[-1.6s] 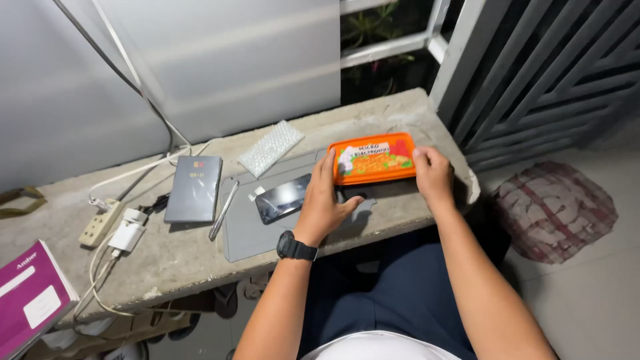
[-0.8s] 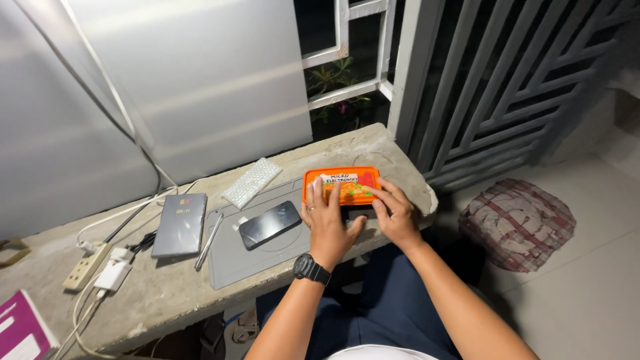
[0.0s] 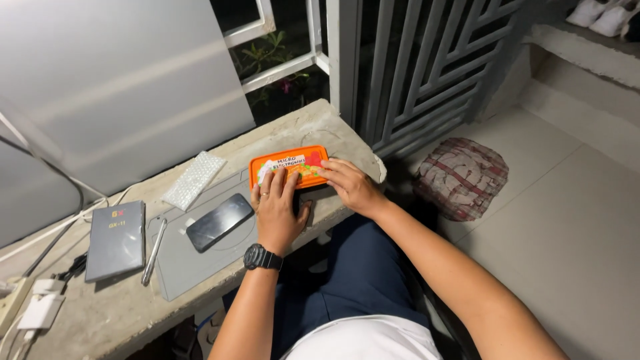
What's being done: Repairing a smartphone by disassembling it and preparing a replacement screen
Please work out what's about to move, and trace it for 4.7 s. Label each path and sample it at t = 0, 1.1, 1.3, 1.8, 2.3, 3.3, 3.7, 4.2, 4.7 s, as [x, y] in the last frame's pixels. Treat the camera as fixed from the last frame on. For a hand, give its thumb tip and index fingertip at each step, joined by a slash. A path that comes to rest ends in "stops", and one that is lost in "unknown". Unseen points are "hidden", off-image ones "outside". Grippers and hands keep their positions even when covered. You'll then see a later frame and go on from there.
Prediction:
orange plastic lid: [289, 168] [289, 168] [290, 169] [291, 166] [286, 153] [318, 138] [326, 127] stops
black plastic tool container: [304, 190] [305, 190] [305, 193] [309, 191] [300, 183] [294, 174] [297, 180] [315, 164] [313, 165]
left hand: [307, 207]/[297, 173] [298, 196]/[287, 163] [295, 193]/[286, 164] [293, 195]/[287, 161] [296, 186]/[234, 138] [282, 187]/[247, 157] [264, 156]/[253, 153] [270, 140]/[268, 137] [267, 186]/[267, 181]
right hand: [326, 180]/[317, 173] [325, 176]/[309, 166] [323, 179]/[311, 169] [319, 172]/[310, 163] [309, 153]/[301, 143] [341, 137]/[337, 131] [324, 156]/[320, 158] [349, 161]/[348, 159] [317, 143]/[310, 141]

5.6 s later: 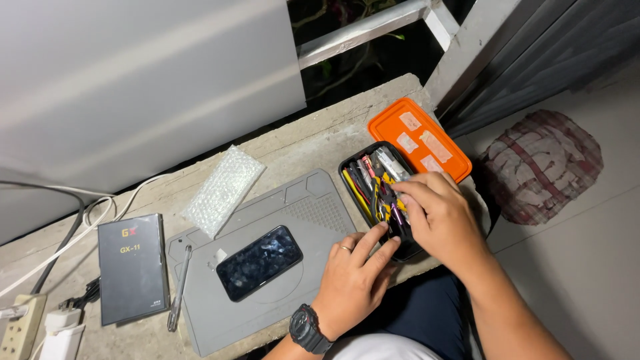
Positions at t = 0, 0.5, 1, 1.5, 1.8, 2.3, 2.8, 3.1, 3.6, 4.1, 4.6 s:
yellow and black pliers: [391, 192] [388, 190] [413, 185] [437, 144] [434, 140] [424, 145] [426, 154] stops
yellow and black pliers: [378, 197] [378, 197] [378, 197] [378, 197] [378, 197] [378, 197] [379, 181] [410, 164] [429, 127] [413, 132] [425, 135]
left hand: [391, 265]/[396, 240] [381, 262]/[388, 245] [382, 265]/[385, 246] [387, 265]/[387, 241] [387, 262]/[388, 239] [389, 260]/[388, 238] [382, 265]/[381, 246] [384, 265]/[381, 244] [385, 262]/[381, 242] stops
right hand: [412, 195]/[395, 185] [383, 215]/[387, 183] [408, 196]/[411, 162] [435, 134]/[438, 109] [431, 132]/[434, 106] [416, 152]/[416, 141] [369, 196]/[386, 208] [415, 181]/[418, 195] [431, 144]/[443, 156] [407, 145]/[423, 155] [423, 185]/[420, 184]

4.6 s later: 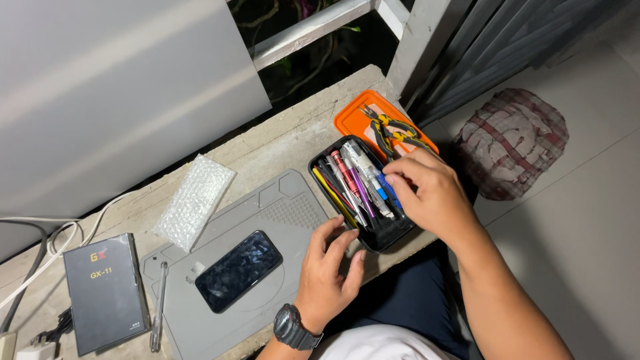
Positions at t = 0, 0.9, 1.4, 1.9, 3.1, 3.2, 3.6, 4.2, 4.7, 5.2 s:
metal tweezers: hidden hidden hidden hidden [378, 188] [376, 188] [372, 190] [358, 209] [305, 251] [287, 241]
left hand: [360, 252]/[356, 232] [362, 254]/[358, 235] [363, 255]/[358, 235] [363, 255]/[358, 235] [359, 239]/[353, 220] [361, 224]/[354, 202] [354, 194]/[348, 194] [342, 205]/[340, 204] [253, 273]/[242, 252] [231, 306]/[221, 274]
right hand: [390, 173]/[388, 173] [370, 217]/[367, 203] [390, 204]/[374, 205] [374, 209]/[372, 203] [412, 184]/[410, 190] [411, 184]/[402, 186] [404, 185]/[397, 188] [388, 206]/[379, 199] [300, 257]/[297, 256] [280, 241]/[278, 237]

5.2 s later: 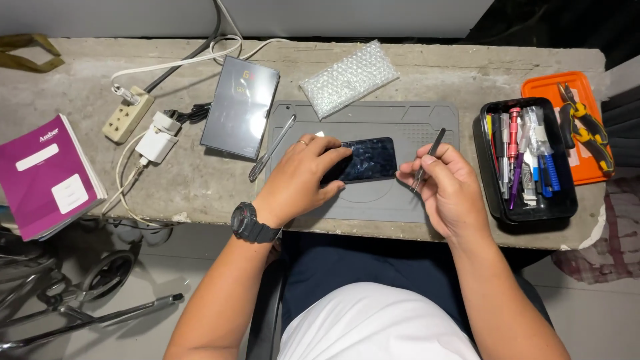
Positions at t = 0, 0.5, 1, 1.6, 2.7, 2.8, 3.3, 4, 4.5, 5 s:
metal tweezers: [428, 160] [431, 158] [433, 158] [428, 155] [390, 166] [390, 168] [394, 155] [376, 160] [371, 157] [367, 153]
black smartphone: [355, 161] [356, 162] [359, 163] [359, 161] [356, 156] [355, 155] [352, 154] [349, 152] stops
left hand: [338, 185]/[349, 152] [339, 186]/[348, 153] [341, 181]/[345, 153] [342, 181]/[346, 152] [324, 146]/[328, 128] [323, 142]/[325, 127] [324, 140]/[321, 128] [317, 140]/[311, 129] [316, 141]/[313, 116] [316, 140]/[312, 116]
right hand: [423, 156]/[419, 152] [428, 156]/[424, 151] [432, 155]/[428, 151] [426, 152]/[423, 147] [393, 176]/[403, 170] [394, 175]/[400, 161] [394, 162]/[393, 151] [379, 165]/[374, 155] stops

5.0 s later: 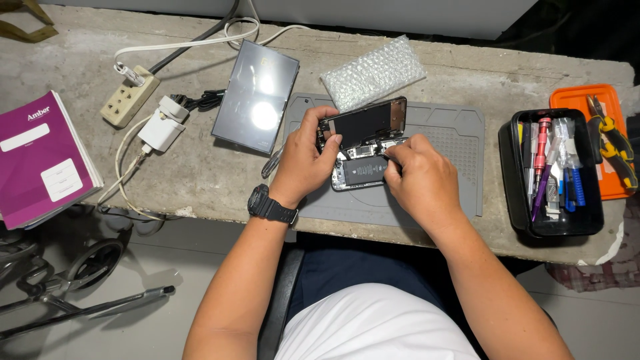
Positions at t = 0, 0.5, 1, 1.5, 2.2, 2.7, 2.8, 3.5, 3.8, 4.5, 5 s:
metal tweezers: [386, 155] [385, 156] [385, 157] [386, 158] [383, 158] [382, 158] [383, 158] [390, 158] [407, 163] [390, 167] [387, 165]
right hand: [395, 165]/[388, 156] [396, 163]/[389, 156] [394, 164]/[388, 155] [395, 164]/[389, 156] [394, 165]/[390, 157] [393, 165]/[388, 157] [394, 165]/[388, 157] [399, 166]/[394, 156] [400, 170]/[403, 155] [390, 173]/[386, 161] [384, 168]/[382, 159]

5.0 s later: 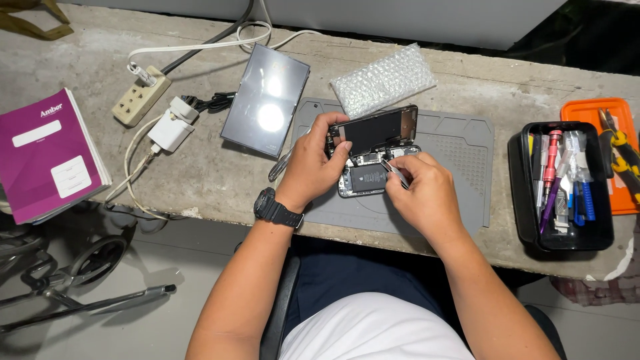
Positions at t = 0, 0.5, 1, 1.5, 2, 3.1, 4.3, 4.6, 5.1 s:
metal tweezers: [395, 173] [395, 172] [395, 172] [395, 172] [394, 171] [392, 168] [372, 174] [386, 170] [385, 169]
right hand: [392, 176]/[391, 167] [391, 175]/[390, 165] [390, 175]/[390, 165] [391, 174]/[390, 167] [390, 173]/[389, 166] [389, 170]/[389, 164] [375, 180]/[371, 170] [390, 175]/[385, 163] [393, 175]/[387, 164]

